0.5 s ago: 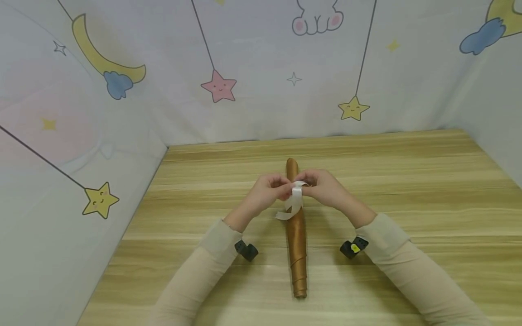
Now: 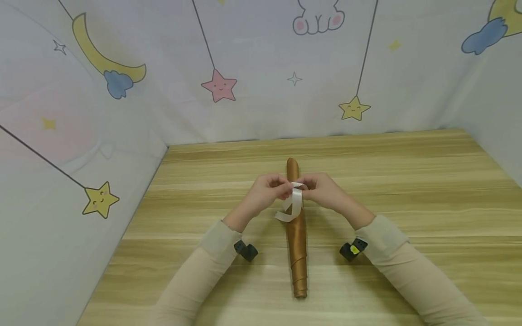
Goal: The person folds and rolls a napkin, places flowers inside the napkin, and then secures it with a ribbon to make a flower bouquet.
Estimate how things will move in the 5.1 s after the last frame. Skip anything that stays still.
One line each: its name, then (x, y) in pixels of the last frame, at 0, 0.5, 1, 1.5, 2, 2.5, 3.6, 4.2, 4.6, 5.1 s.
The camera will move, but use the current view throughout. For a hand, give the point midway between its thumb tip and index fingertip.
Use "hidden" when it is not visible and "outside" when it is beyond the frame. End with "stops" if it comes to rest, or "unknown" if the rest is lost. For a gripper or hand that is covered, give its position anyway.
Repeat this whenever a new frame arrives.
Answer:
left hand: (287, 187) (286, 187) (285, 188) (284, 183) (288, 188) (288, 192) (288, 198) stops

